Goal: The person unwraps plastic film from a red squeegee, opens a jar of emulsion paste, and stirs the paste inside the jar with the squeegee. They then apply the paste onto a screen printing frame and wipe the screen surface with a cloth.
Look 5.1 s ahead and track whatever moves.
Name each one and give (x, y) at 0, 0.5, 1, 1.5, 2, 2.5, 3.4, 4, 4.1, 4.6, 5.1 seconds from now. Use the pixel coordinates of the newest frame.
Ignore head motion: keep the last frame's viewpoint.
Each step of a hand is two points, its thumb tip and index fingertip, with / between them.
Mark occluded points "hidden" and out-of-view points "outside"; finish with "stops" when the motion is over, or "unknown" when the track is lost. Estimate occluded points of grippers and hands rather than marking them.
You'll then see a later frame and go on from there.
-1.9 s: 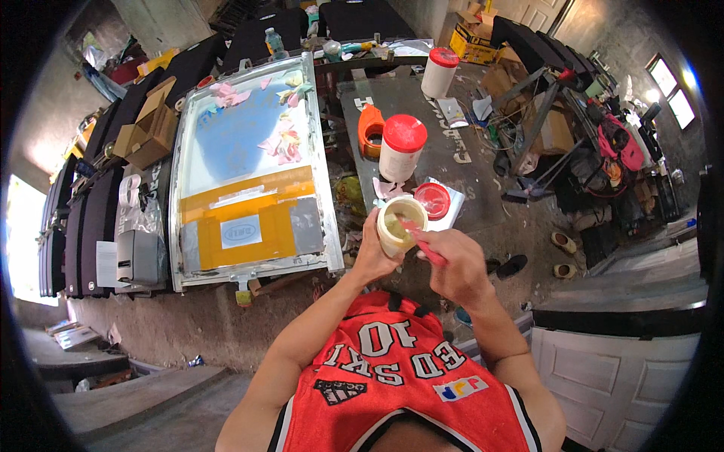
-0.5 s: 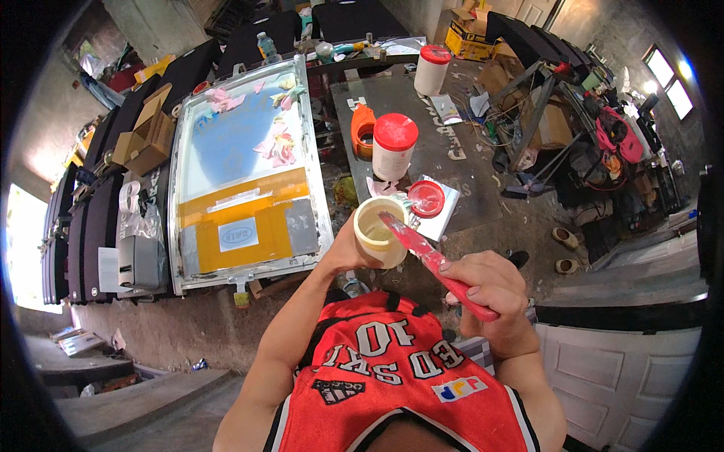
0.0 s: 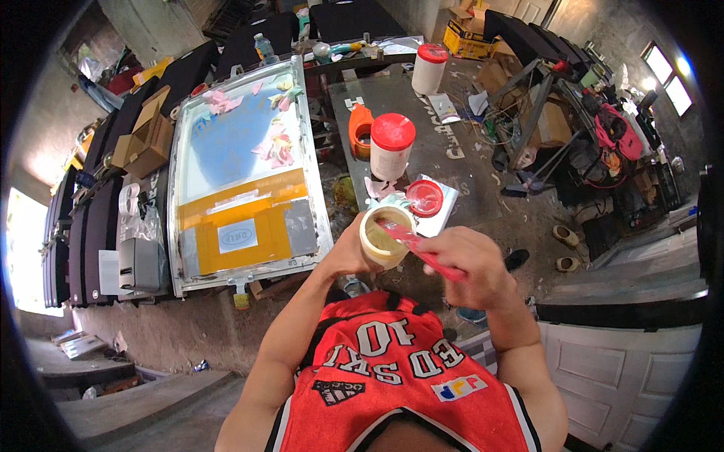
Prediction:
open white jar of paste: (386, 235) (387, 226) (396, 225) (393, 226) (396, 229) (397, 229) (399, 239) (388, 248) (388, 248) (378, 246) (350, 252)
red spatula squeegee: (421, 249) (407, 241) (405, 237) (403, 239) (407, 240) (411, 246) (412, 253) (405, 254) (411, 253) (407, 260) (384, 261)
left hand: (387, 271)/(387, 211) (392, 259)/(383, 205) (402, 252)/(381, 210) (403, 250)/(376, 213) (403, 253)/(375, 216) (410, 256)/(377, 215) (407, 260)/(381, 219) (403, 268)/(374, 226) (403, 267)/(373, 226) (396, 272)/(361, 226) (370, 267)/(326, 237)
right hand: (430, 264)/(438, 256) (418, 252)/(419, 243) (412, 251)/(415, 243) (410, 249)/(412, 238) (414, 250)/(415, 236) (419, 260)/(420, 246) (419, 268)/(423, 255) (415, 267)/(417, 254) (419, 267)/(419, 252) (421, 268)/(422, 260) (400, 263)/(396, 258)

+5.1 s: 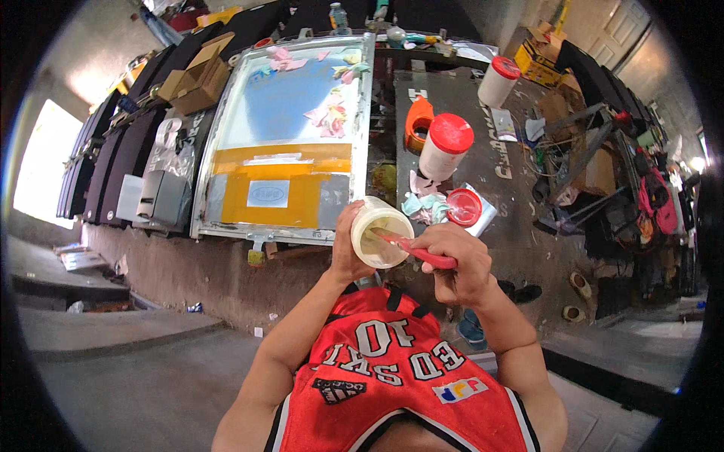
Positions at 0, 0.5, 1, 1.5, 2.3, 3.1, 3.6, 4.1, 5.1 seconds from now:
open white jar of paste: (379, 233) (319, 234) (235, 219) (207, 198) (195, 183) (188, 182) (197, 177) (219, 171) (423, 211)
red spatula squeegee: (413, 249) (278, 235) (204, 202) (226, 190) (150, 171) (112, 167) (169, 173) (217, 169) (447, 192)
left hand: (394, 253)/(360, 211) (344, 246)/(305, 215) (261, 240)/(233, 205) (230, 219)/(205, 188) (222, 199)/(194, 169) (226, 200)/(187, 172) (224, 193)/(197, 167) (250, 194)/(222, 159) (428, 244)/(417, 200)
right hand: (427, 256)/(426, 248) (373, 244)/(359, 230) (302, 207)/(297, 205) (324, 196)/(322, 198) (258, 179)/(253, 173) (206, 201)/(211, 193) (248, 183)/(254, 183) (318, 163)/(308, 172) (430, 251)/(428, 244)

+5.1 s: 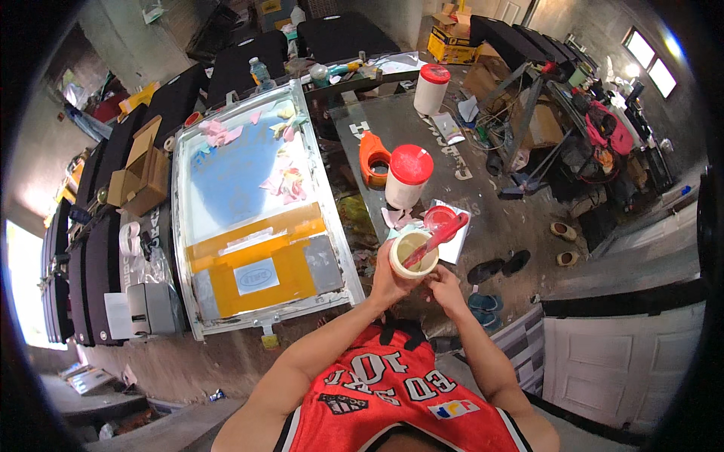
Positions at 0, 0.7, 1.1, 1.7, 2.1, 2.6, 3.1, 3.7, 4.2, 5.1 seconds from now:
clear plastic bottle with yellow label: (261, 75) (261, 75) (261, 75) (261, 75) (261, 75) (263, 81) (233, 103) (225, 253) (227, 279) (221, 299)
left hand: (424, 277)/(399, 241) (322, 315)/(304, 289) (244, 320)/(227, 306) (223, 284)/(214, 273) (224, 226)/(216, 215) (228, 236)/(221, 225) (209, 242)/(199, 231) (208, 280)/(189, 257) (235, 300)/(214, 280) (230, 314)/(211, 298)
right hand: (425, 279)/(421, 273) (346, 320)/(350, 321) (305, 294)/(308, 296) (274, 173)/(280, 174) (260, 94)/(262, 80) (258, 70)/(258, 60) (261, 84)/(264, 80) (253, 230)/(253, 229) (236, 272)/(234, 253) (270, 293)/(266, 272)

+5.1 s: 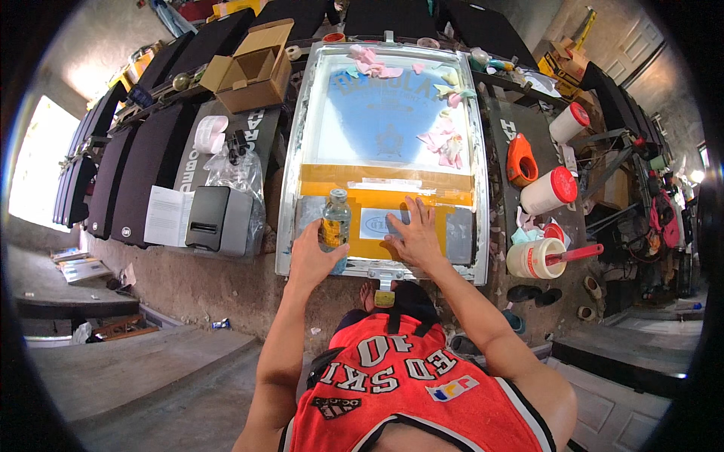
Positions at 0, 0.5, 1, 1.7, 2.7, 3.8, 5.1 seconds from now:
clear plastic bottle with yellow label: (335, 228) (340, 230) (345, 224) (345, 224) (351, 217) (419, 199) (518, 106)
left hand: (345, 248)/(322, 223) (348, 249)/(326, 224) (354, 245)/(331, 219) (354, 244)/(332, 218) (358, 240)/(338, 214) (416, 229)/(408, 192) (382, 212)/(371, 189)
right hand: (387, 238)/(390, 216) (384, 238)/(385, 216) (384, 238)/(387, 218) (393, 236)/(398, 217) (377, 238)/(382, 219) (418, 202)/(443, 172) (442, 127)/(446, 124)

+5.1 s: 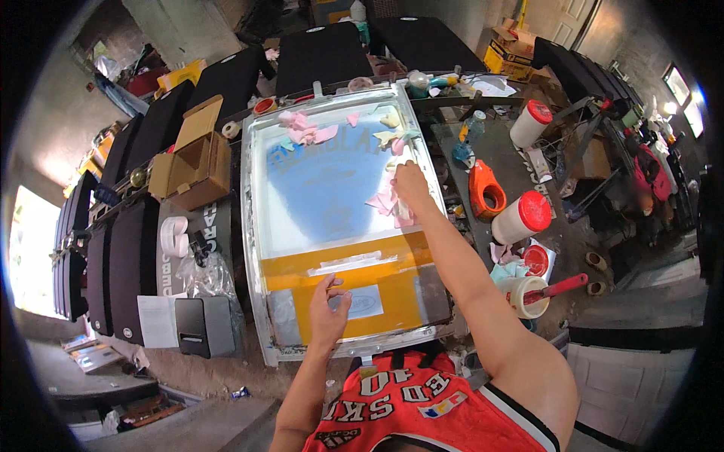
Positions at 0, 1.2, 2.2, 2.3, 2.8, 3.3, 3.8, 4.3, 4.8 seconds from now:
small pinkish-white rag: (398, 181) (362, 350) (357, 349) (359, 347) (396, 329) (395, 320) (434, 324) (455, 321) (401, 282)
bunch of pale pink and cream cloth scraps: (390, 206) (390, 206) (390, 206) (390, 206) (390, 206) (390, 206) (404, 206) (412, 221) (393, 294)
left hand: (348, 297)/(333, 276) (360, 352)/(361, 346) (357, 352)/(354, 348) (357, 350)/(352, 347) (354, 340)/(352, 336) (386, 323)/(391, 311) (410, 226)/(398, 191) (411, 223)/(412, 216) (388, 274)/(400, 277)
right hand: (395, 179)/(398, 175) (365, 347)/(369, 345) (365, 344)/(368, 341) (367, 342)/(371, 339) (407, 326)/(408, 324) (399, 334)/(402, 322) (439, 327)/(439, 319) (457, 322)/(458, 314) (393, 315)/(392, 307)

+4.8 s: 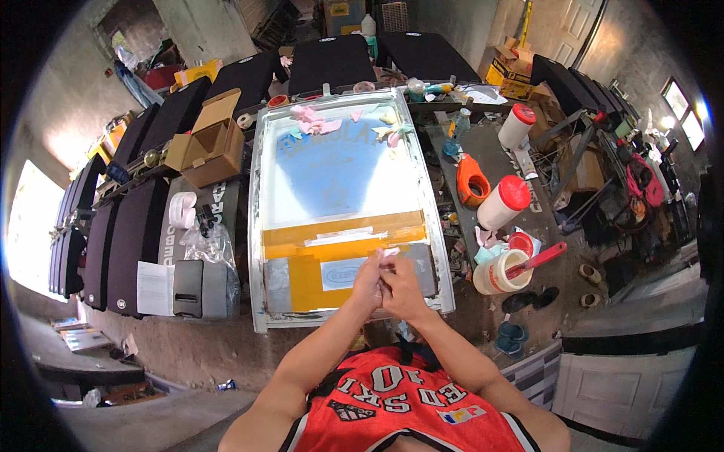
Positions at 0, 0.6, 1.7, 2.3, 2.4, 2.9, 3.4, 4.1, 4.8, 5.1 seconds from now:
bunch of bright pink cloth scraps: (313, 122) (313, 122) (312, 121) (305, 119) (301, 117) (303, 122) (278, 140) (284, 165) (303, 191) (324, 197)
bunch of yellow and green cloth scraps: (391, 129) (391, 129) (380, 140) hidden hidden hidden hidden hidden hidden hidden
blue-green cloth scrap: (293, 134) (293, 134) hidden hidden hidden hidden (305, 138) (307, 142) (410, 177) (412, 193)
left hand: (378, 249)/(390, 253) (280, 207)/(285, 214) (321, 128)/(299, 119) (314, 136)/(310, 132) (306, 133)/(303, 128) (299, 121)/(299, 116) (267, 135)/(273, 128) (270, 163)/(275, 155) (291, 185)/(297, 178) (313, 188)/(321, 180)
right hand: (381, 282)/(380, 273) (383, 251)/(384, 246) (384, 144)/(386, 142) (361, 113)/(367, 109) (354, 119)/(360, 111) (375, 122)/(376, 118) (314, 139)/(320, 135) (315, 147)/(318, 143) (415, 181)/(418, 176) (411, 193)/(414, 185)

